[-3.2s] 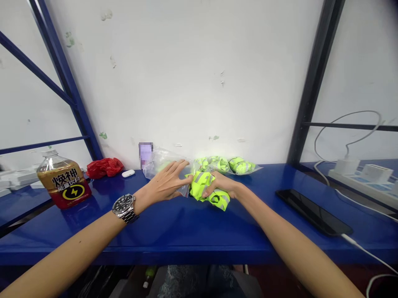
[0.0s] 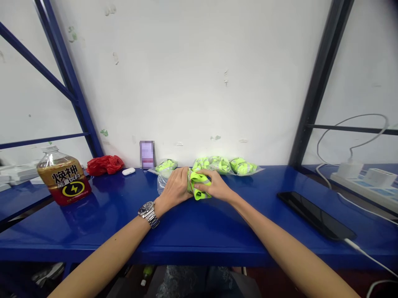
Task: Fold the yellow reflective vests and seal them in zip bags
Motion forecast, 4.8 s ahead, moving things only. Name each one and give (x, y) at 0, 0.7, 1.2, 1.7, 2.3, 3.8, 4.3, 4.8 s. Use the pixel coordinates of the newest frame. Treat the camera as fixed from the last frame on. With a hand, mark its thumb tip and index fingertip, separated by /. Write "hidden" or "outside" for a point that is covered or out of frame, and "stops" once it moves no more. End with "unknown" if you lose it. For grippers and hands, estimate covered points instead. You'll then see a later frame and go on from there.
yellow reflective vest: (198, 185) (200, 191) (185, 189) (193, 189) (186, 184) (191, 188) (189, 185) (190, 182)
clear zip bag: (171, 181) (173, 186) (177, 187) (187, 187) (184, 184) (191, 188) (189, 185) (190, 182)
left hand: (193, 187)/(192, 168) (197, 190)/(199, 178) (207, 201)/(210, 174) (196, 197)/(197, 176) (198, 200)/(206, 184) (201, 203)/(208, 188) (200, 204)/(207, 188) (203, 201)/(208, 188)
right hand: (196, 186)/(195, 176) (197, 187)/(195, 189) (194, 192)/(193, 188) (195, 198)/(190, 187) (199, 190)/(203, 190) (198, 201)/(192, 178) (197, 201)/(193, 181) (196, 187)/(196, 181)

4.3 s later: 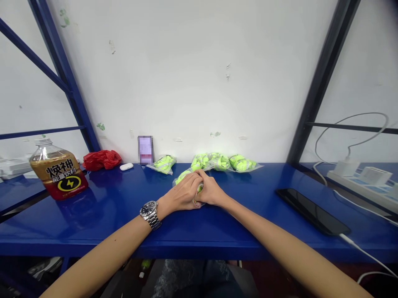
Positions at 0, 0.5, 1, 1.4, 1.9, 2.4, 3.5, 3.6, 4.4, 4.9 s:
yellow reflective vest: (188, 181) (189, 178) (195, 186) (191, 183) (195, 175) (195, 175) (202, 181) stops
clear zip bag: (188, 181) (189, 178) (195, 186) (191, 183) (195, 174) (195, 173) (202, 177) (202, 178) stops
left hand: (199, 200)/(206, 184) (202, 196)/(207, 183) (199, 192)/(206, 177) (198, 193)/(208, 179) (188, 180)/(192, 179) (186, 165)/(183, 163) (184, 157)/(185, 157) (184, 158)/(185, 156) (181, 162)/(179, 163) (181, 163)/(180, 166)
right hand: (195, 196)/(192, 177) (195, 182)/(195, 177) (196, 188)/(191, 170) (198, 184)/(195, 179) (204, 171)/(204, 162) (211, 168)/(204, 171) (216, 157)/(213, 154) (216, 157)/(213, 159) (217, 160)/(218, 164) (219, 161)/(220, 165)

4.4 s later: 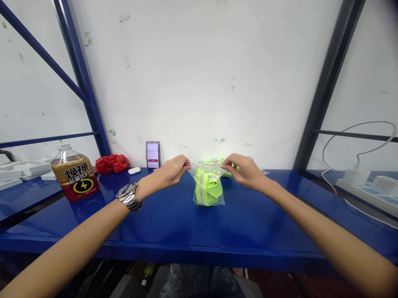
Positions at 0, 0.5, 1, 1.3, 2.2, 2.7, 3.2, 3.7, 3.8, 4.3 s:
left hand: (189, 167)/(187, 169) (189, 169)/(188, 171) (185, 172)/(186, 175) (182, 173)/(187, 175) (207, 175)/(205, 178) stops
right hand: (224, 166)/(225, 170) (225, 168)/(226, 171) (224, 172)/(225, 173) (222, 173)/(223, 174) (215, 176)/(215, 176) stops

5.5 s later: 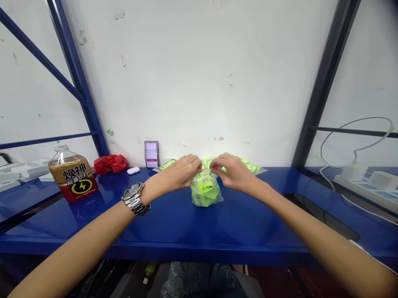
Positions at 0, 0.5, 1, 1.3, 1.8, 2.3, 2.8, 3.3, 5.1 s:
yellow reflective vest: (205, 190) (206, 190) (205, 189) (207, 188) (207, 188) (206, 204) (186, 172) (187, 166) (186, 167)
clear zip bag: (206, 188) (207, 188) (206, 186) (207, 186) (207, 186) (211, 203) (188, 175) (187, 167) (185, 168)
yellow reflective vest: (168, 166) (168, 166) (168, 166) (168, 166) (168, 166) (168, 166) (168, 166) (168, 166) (205, 175)
clear zip bag: (165, 167) (165, 167) (165, 167) (165, 167) (165, 167) (165, 167) (165, 167) (165, 167) (205, 175)
left hand: (199, 169)/(198, 173) (195, 169)/(198, 171) (181, 173)/(192, 173) (190, 168)/(194, 171) (183, 169)/(187, 173) (203, 213)/(206, 200) (184, 180)/(189, 179) (187, 176)/(186, 163) (211, 182)/(210, 185)
right hand: (217, 170)/(213, 172) (222, 171)/(215, 174) (224, 170)/(218, 172) (229, 170)/(221, 171) (226, 168)/(221, 171) (220, 190)/(222, 192) (216, 196)/(219, 201) (210, 207)/(215, 211) (173, 203)/(169, 198)

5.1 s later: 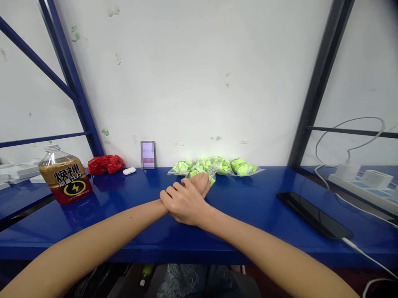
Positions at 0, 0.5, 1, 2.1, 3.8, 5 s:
yellow reflective vest: (201, 175) (202, 175) (204, 177) (201, 176) (206, 187) (202, 188)
clear zip bag: (201, 175) (202, 176) (205, 178) (203, 176) (208, 187) (204, 189)
left hand: (208, 182)/(207, 186) (210, 192)/(210, 194) (206, 192)/(204, 195) (205, 191)/(204, 194) (189, 176)/(191, 186) (182, 177)/(182, 185)
right hand: (169, 204)/(165, 198) (199, 195)/(203, 196) (211, 190)/(215, 201) (207, 188)/(207, 193) unknown

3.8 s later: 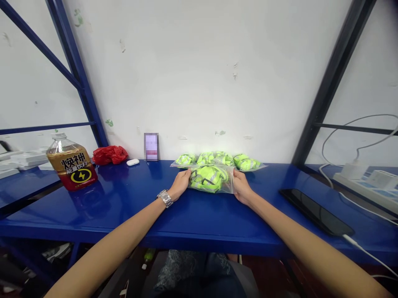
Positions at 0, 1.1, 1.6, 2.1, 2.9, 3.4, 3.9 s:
yellow reflective vest: (208, 179) (205, 180) (218, 173) (221, 176) (219, 182) (215, 185) (210, 180)
clear zip bag: (211, 180) (207, 181) (171, 178) (168, 184) (168, 169) (160, 166) (160, 166)
left hand: (191, 168)/(193, 179) (185, 169)/(184, 177) (155, 170)/(154, 176) (165, 167)/(158, 170) (164, 172)/(169, 166) (216, 192)/(213, 183) (186, 158)/(187, 155)

